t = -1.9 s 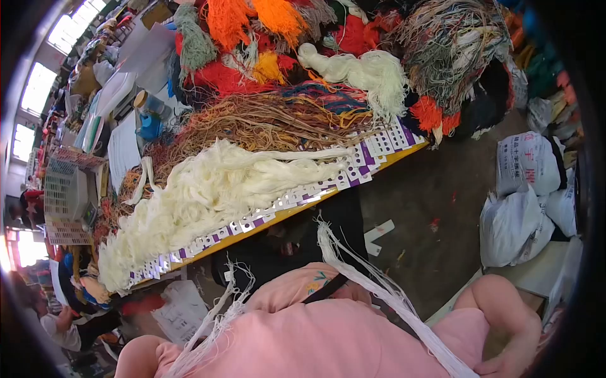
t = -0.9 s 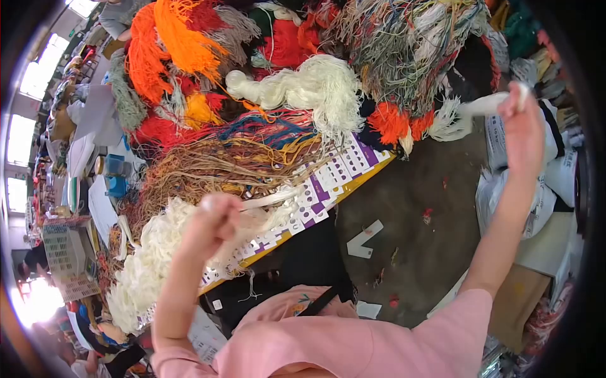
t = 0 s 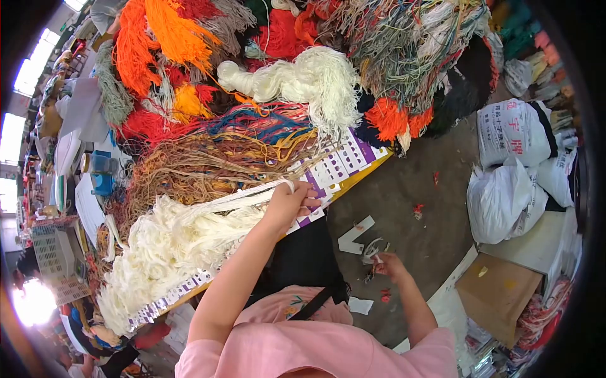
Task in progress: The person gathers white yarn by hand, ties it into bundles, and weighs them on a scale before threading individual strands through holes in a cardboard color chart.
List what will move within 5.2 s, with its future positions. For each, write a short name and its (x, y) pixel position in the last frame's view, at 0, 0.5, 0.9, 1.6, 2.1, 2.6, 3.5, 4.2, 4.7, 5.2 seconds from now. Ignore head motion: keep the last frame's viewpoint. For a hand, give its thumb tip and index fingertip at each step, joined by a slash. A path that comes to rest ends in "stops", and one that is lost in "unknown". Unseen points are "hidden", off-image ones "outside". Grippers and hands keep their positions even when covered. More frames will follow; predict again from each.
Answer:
thin white yarn bundle: (375, 251) (365, 255) (374, 263) (374, 88) (399, 93) (404, 86) (390, 104) (319, 158) (227, 193) (239, 190)
thin white yarn bundle: (287, 184) (291, 181) (287, 186) (290, 184) (291, 184) (292, 182) (267, 184) (289, 187) (171, 214) (168, 223)
purple and white punched card: (311, 194) (314, 188) (312, 190) (314, 185) (311, 187) (311, 187) (302, 202) (311, 207) (304, 207) (307, 204)
left hand: (305, 186)/(312, 188) (303, 194)/(304, 198) (297, 198)/(296, 205) (302, 193)/(300, 201) (300, 190)/(302, 196) (306, 188)/(308, 191) (271, 188)/(279, 187) (305, 194)/(310, 195) (142, 198)/(143, 195) (300, 191)/(300, 202)
right hand: (379, 255)/(374, 258) (372, 263)/(367, 266) (395, 264)/(392, 263) (308, 196)/(308, 194) (315, 191)/(316, 182) (315, 198)/(312, 186) (316, 196)/(318, 180) (311, 194)/(307, 189) (315, 193)/(311, 188) (318, 184)/(312, 180)

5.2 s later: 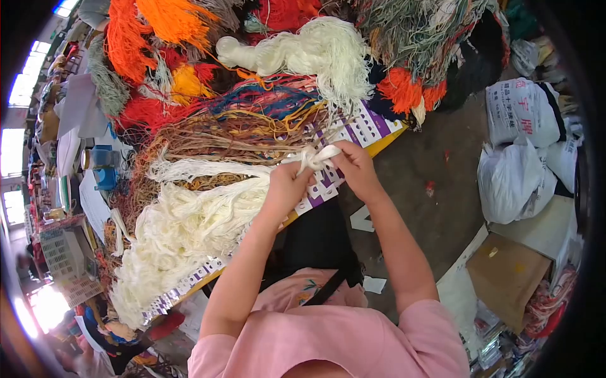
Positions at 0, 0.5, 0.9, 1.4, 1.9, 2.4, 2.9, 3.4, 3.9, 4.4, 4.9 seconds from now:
thin white yarn bundle: (246, 170) (235, 169) (235, 186) (186, 152) stops
thin white yarn bundle: (172, 212) (169, 222) (167, 231) (194, 86) (205, 94) (163, 68) (194, 164) (197, 182) (254, 93) (234, 150) (239, 153)
large white yarn skein: (305, 54) (305, 54) (305, 54) (305, 54) (307, 32) outside (264, 126) (264, 129) (292, 110) (270, 119) (271, 123)
purple and white punched card: (320, 181) (319, 183) (315, 185) (334, 165) stops
left hand: (312, 168)/(313, 180) (287, 169)/(292, 172) (128, 207)/(138, 204) (226, 77)/(226, 68) (250, 11)/(249, 9) unknown
right hand: (332, 160)/(325, 155) (327, 163)/(327, 151) (316, 176)/(313, 154) (324, 214)/(318, 202) (345, 240)/(342, 231) (330, 264)/(327, 257) (333, 261)/(330, 254) (328, 257)/(326, 252) (323, 252)/(323, 248) (314, 122)/(312, 119) (325, 126)/(326, 123)

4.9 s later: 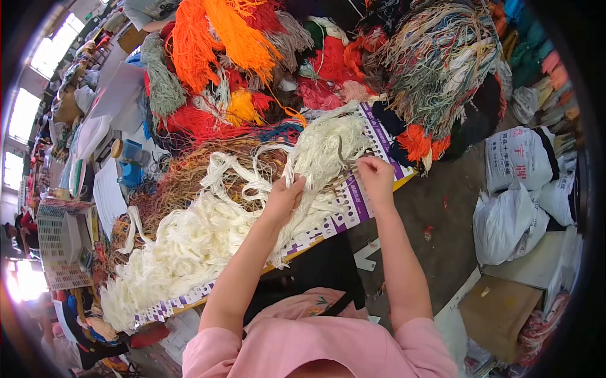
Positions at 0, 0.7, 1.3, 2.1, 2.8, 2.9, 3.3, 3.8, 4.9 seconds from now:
thin white yarn bundle: (288, 176) (160, 222) (166, 288) (185, 355) (192, 339) (193, 334) (182, 322) hidden outside
large white yarn skein: (320, 156) (293, 187) (272, 189) (191, 347) (205, 313) (216, 307) (236, 274) (208, 314) (125, 371)
left hand: (304, 180)/(303, 183) (124, 239)/(127, 236) (153, 346)/(156, 343) (202, 358)/(185, 331) (215, 338)/(206, 315) (216, 334)/(211, 313) (200, 321)/(211, 316) (157, 311)/(167, 309) (103, 371)/(99, 346)
right hand: (360, 164)/(360, 162) (365, 233)/(358, 224) (257, 222)/(259, 217) (216, 370)/(216, 353) (227, 345)/(218, 322) (228, 349)/(219, 329) (242, 303)/(233, 294) (249, 344)/(256, 356) outside

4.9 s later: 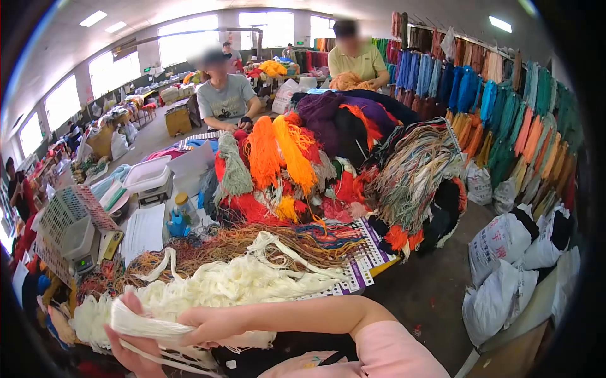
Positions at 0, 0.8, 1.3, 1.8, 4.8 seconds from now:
large white yarn skein: (151, 324) hidden hidden (83, 333) hidden

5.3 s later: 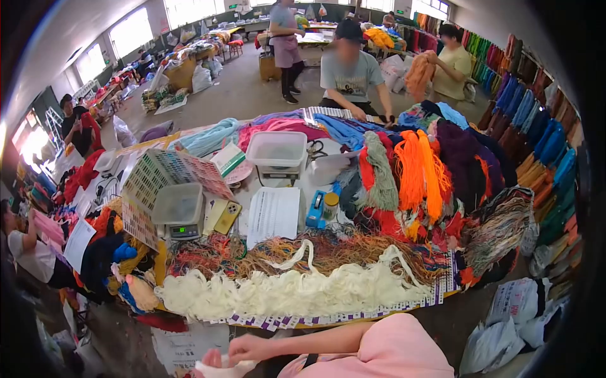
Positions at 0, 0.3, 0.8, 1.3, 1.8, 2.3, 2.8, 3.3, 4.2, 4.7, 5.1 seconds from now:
large white yarn skein: (223, 369) (203, 350) (141, 353) (128, 347) (119, 332) (121, 332) (150, 369) (129, 372) (128, 307) (130, 290) (129, 293)
small white yarn hank: hidden hidden hidden hidden hidden (142, 298) (217, 258) (140, 196) (161, 209) stops
left hand: (200, 370)/(208, 356) (195, 346)/(207, 335) (138, 347)/(148, 341) (126, 341)/(130, 337) (116, 325)/(118, 322) (116, 340)/(114, 340) outside (124, 373)/(125, 372) (124, 307)/(128, 306) (125, 283)/(134, 279) (129, 287)/(135, 284)
right hand: (234, 361)/(232, 359) (204, 348)/(211, 354) (140, 350)/(145, 357) (127, 342)/(130, 347) (121, 322)/(121, 325) (152, 279)/(151, 282) (235, 161)/(231, 163) (137, 151)/(138, 155) (175, 250)/(175, 246) (137, 283)/(139, 284) (147, 270)/(147, 270)

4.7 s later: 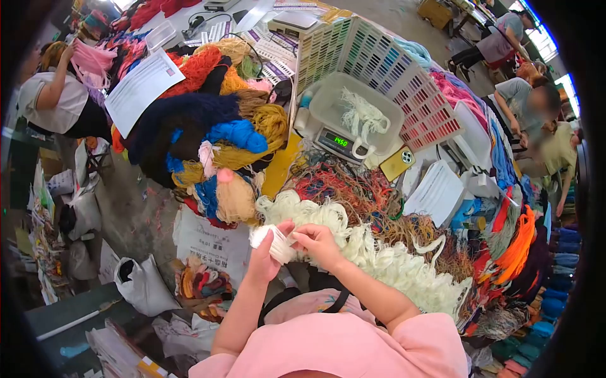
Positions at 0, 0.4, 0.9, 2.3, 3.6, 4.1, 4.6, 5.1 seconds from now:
large white yarn skein: (273, 242) (266, 244) (255, 251) (214, 269) (230, 276) (263, 248) (272, 249) (266, 259)
small white yarn hank: (364, 120) (364, 120) (336, 160) (340, 210) (356, 116) stops
left hand: (270, 230)/(287, 224) (270, 236)/(284, 232) (268, 246)/(274, 243) (173, 270)/(172, 275) (199, 293)/(205, 290) (272, 243)/(281, 241) (274, 238)/(292, 233) (248, 254)/(255, 255)
right hand: (297, 235)/(294, 235) (317, 215)/(313, 211) (300, 212)/(297, 209) (419, 194)/(417, 195) (365, 154)/(366, 149) (309, 233)/(309, 230) (287, 246)/(284, 247) (360, 174)/(362, 163)

